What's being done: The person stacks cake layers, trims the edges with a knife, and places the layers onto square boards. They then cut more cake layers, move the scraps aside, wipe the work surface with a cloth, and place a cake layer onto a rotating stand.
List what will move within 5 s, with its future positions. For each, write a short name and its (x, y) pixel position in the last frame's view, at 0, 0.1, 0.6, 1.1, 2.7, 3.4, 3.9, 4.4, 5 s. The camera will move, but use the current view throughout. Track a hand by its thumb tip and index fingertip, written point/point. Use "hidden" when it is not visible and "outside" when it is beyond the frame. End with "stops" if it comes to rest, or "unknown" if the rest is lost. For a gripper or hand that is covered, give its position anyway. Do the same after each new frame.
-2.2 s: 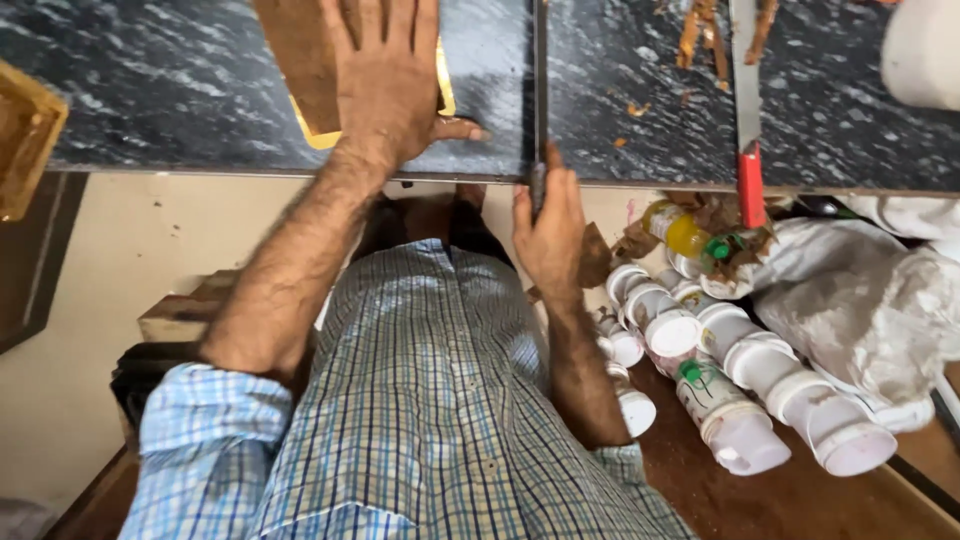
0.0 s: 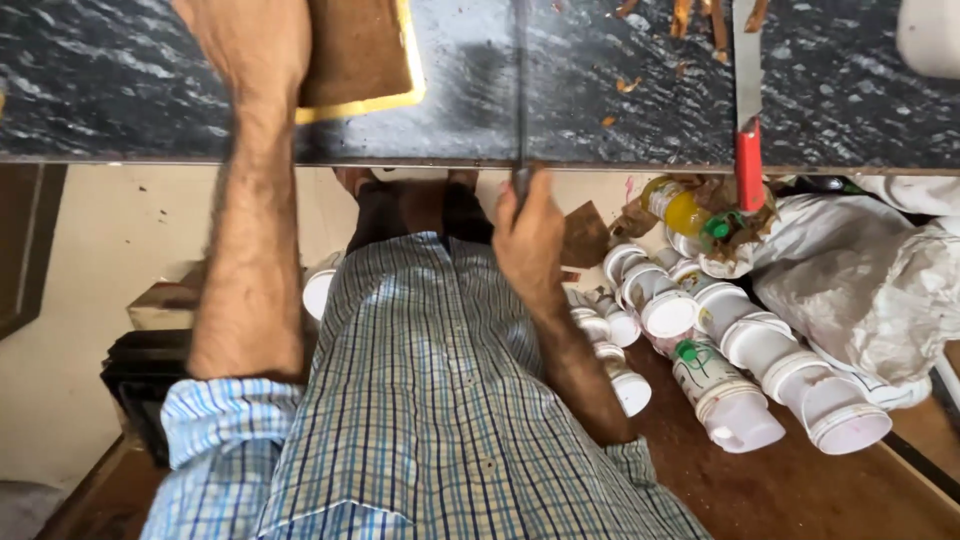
square brown cake on gold board: hidden hidden hidden (403, 42) (396, 35) (400, 73) (403, 89) (415, 90) (416, 92)
long knife with brown wooden handle: (522, 67) (499, 72) (548, 72) (484, 88) (596, 40) (558, 49) (492, 115) (497, 120) (488, 97)
right hand: (508, 185)/(520, 180) (501, 199)/(517, 183) (528, 198)/(548, 177) (473, 208)/(499, 182) (465, 136)/(454, 124) (539, 183)/(559, 151) (507, 237)/(529, 211) (503, 230)/(528, 199) (495, 204)/(519, 174)

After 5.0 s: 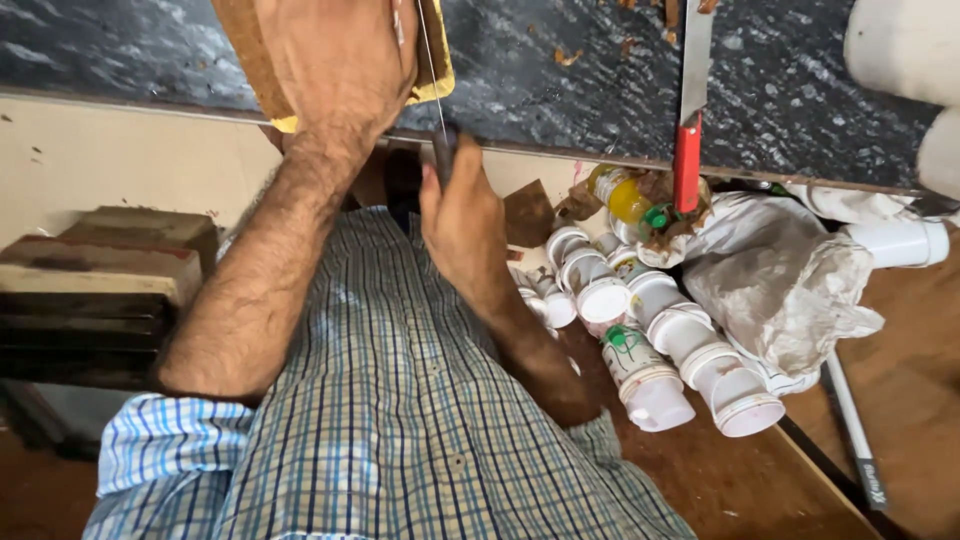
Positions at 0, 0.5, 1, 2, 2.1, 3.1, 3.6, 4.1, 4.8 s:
square brown cake on gold board: (333, 33) (328, 36) (314, 11) outside outside outside (275, 19) (282, 22) (284, 32)
long knife with brown wooden handle: (429, 52) (434, 83) (457, 77) outside outside (441, 15) (365, 44) stops
right hand: (430, 182)/(460, 150) (439, 204)/(466, 180) (464, 194)/(496, 179) (402, 127)/(386, 87) (346, 153)/(333, 123) (442, 170)/(460, 148) (381, 171)/(411, 151) (380, 152)/(412, 135) (380, 156)/(407, 145)

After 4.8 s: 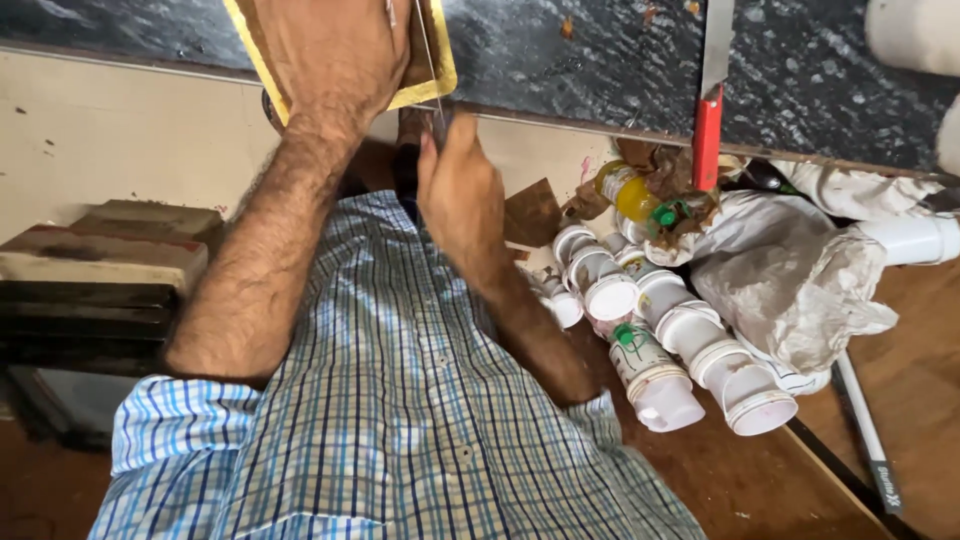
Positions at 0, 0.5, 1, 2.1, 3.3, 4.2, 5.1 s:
square brown cake on gold board: (342, 33) (335, 33) outside outside outside outside outside
long knife with brown wooden handle: (426, 42) (436, 79) (495, 61) outside stops
left hand: outside/(369, 5) outside outside (241, 83)/(260, 66) (314, 106)/(300, 69) outside outside
right hand: (427, 150)/(451, 140) (442, 183)/(467, 169) (485, 171)/(508, 164) outside outside outside outside

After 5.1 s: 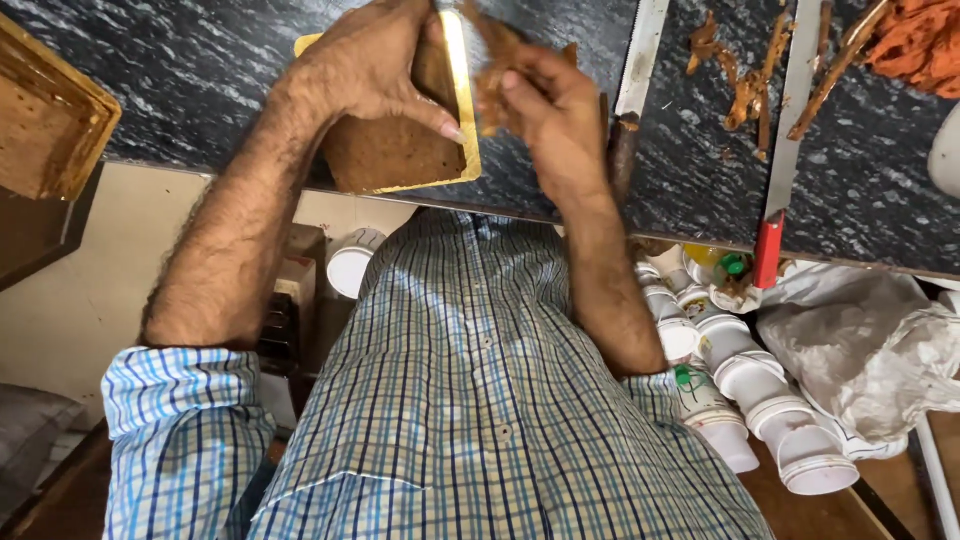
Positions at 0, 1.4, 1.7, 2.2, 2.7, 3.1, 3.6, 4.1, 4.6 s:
square brown cake on gold board: (390, 108) (389, 103) (390, 101) (359, 110) (357, 109) (358, 100) (345, 67) (354, 103) (383, 108)
left hand: (455, 142)/(437, 4) (470, 127)/(419, 42) (471, 124)/(422, 38) (301, 127)/(226, 68) (328, 156)/(248, 89) (269, 159)/(265, 85) (297, 166)/(280, 95) (311, 154)/(272, 101) (326, 153)/(277, 141)
right hand: (506, 79)/(496, 61) (467, 68)/(438, 20) (469, 53)/(464, 36) (559, 72)/(555, 29) (377, 147)/(417, 54) (344, 198)/(360, 82) (367, 172)/(370, 60) (384, 152)/(396, 62) (442, 136)/(467, 96)

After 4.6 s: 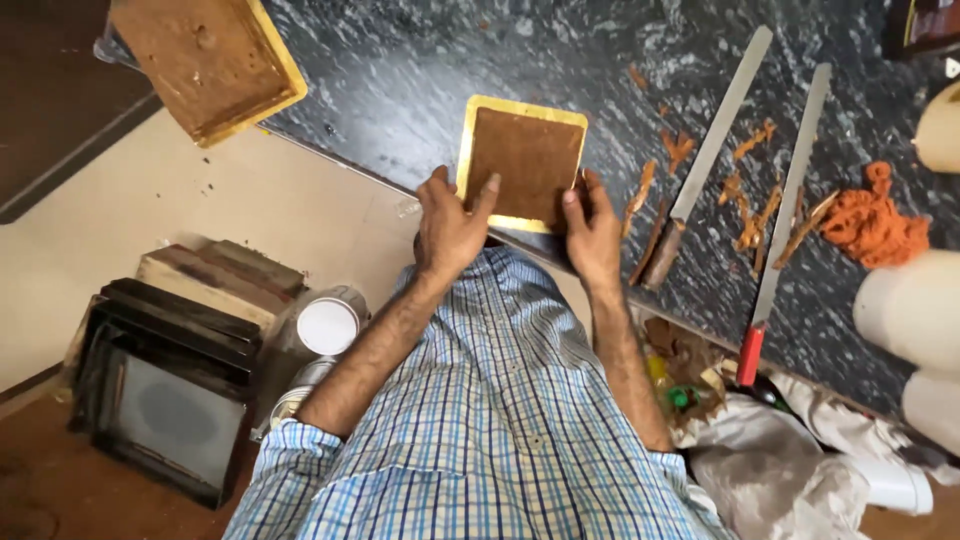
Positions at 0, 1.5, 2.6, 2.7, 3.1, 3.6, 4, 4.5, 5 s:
square brown cake on gold board: (521, 165) (311, 6) hidden hidden hidden hidden hidden hidden hidden
long knife with brown wooden handle: (710, 150) (710, 150) (710, 150) (710, 150) (700, 170) (671, 157) (626, 120) (642, 89) (811, 47)
long knife with red handle: (785, 218) (785, 218) (801, 248) (805, 248) (776, 313) (824, 316) (732, 245) (700, 190) (720, 258)
orange cloth: (873, 225) (873, 225) (873, 225) (873, 225) (873, 225) (887, 202) (894, 177) stops
brown cake trimmings: (750, 207) (750, 207) (750, 207) (750, 207) (750, 207) (750, 207) (739, 217) (656, 214) (630, 231)
left hand: (491, 183)/(433, 167) outside (498, 212)/(500, 208) (610, 271)/(603, 256) (701, 315)/(691, 287) (700, 277)/(685, 246) (666, 256)/(664, 223) (704, 232)/(681, 196) (481, 272)/(481, 251)
right hand: (570, 194)/(586, 173) (449, 260)/(473, 203) (769, 362)/(806, 336) (761, 359)/(799, 338) (775, 431)/(797, 412) (795, 401)/(792, 399) (724, 337)/(735, 316) (719, 275)/(721, 257) (720, 343)/(732, 324)

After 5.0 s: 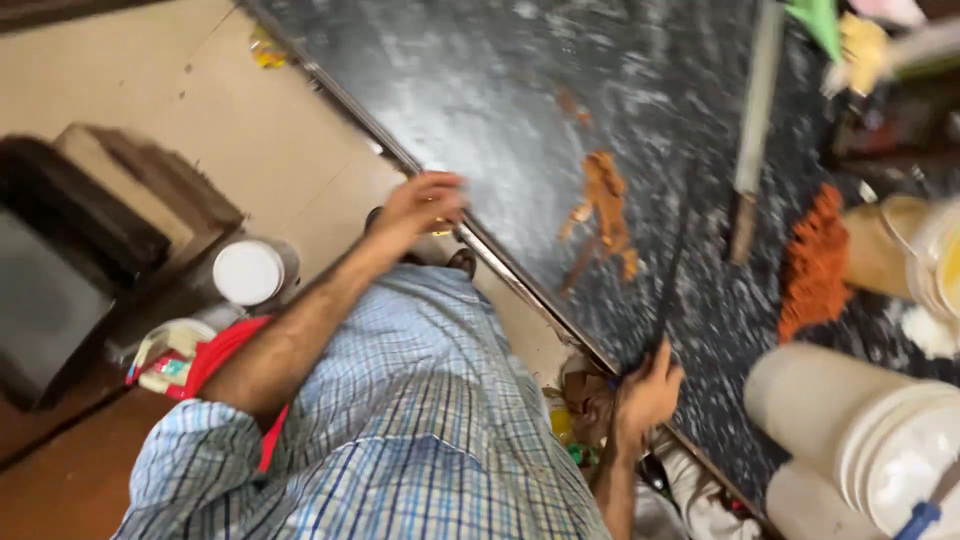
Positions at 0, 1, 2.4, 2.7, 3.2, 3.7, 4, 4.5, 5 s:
long knife with red handle: (670, 278) (685, 85) (451, 228) (537, 307) (639, 197) (681, 50) stops
orange cloth: (814, 267) (814, 267) (814, 267) (814, 267) (814, 267) (913, 244) (742, 299) (628, 194) (656, 278)
brown cake trimmings: (603, 210) (603, 210) (380, 149) (365, 120) hidden hidden hidden hidden hidden
black baking tray of scraps: hidden (353, 121) (373, 161) (366, 133) hidden hidden hidden hidden hidden
left hand: (448, 204)/(454, 187) (333, 114)/(330, 121) (330, 187)/(329, 190) (331, 149)/(329, 147) (373, 92)/(381, 91) (459, 148)/(462, 137) (608, 174)/(610, 176) (667, 193)/(675, 175) (642, 323)/(693, 244)
right hand: (649, 356)/(664, 340) (656, 179)/(666, 158) (519, 303)/(493, 263) (593, 378)/(572, 340) (667, 286)/(670, 242) (904, 255)/(945, 240) (809, 301)/(784, 296) (710, 187)/(725, 151) (695, 244)/(653, 199)

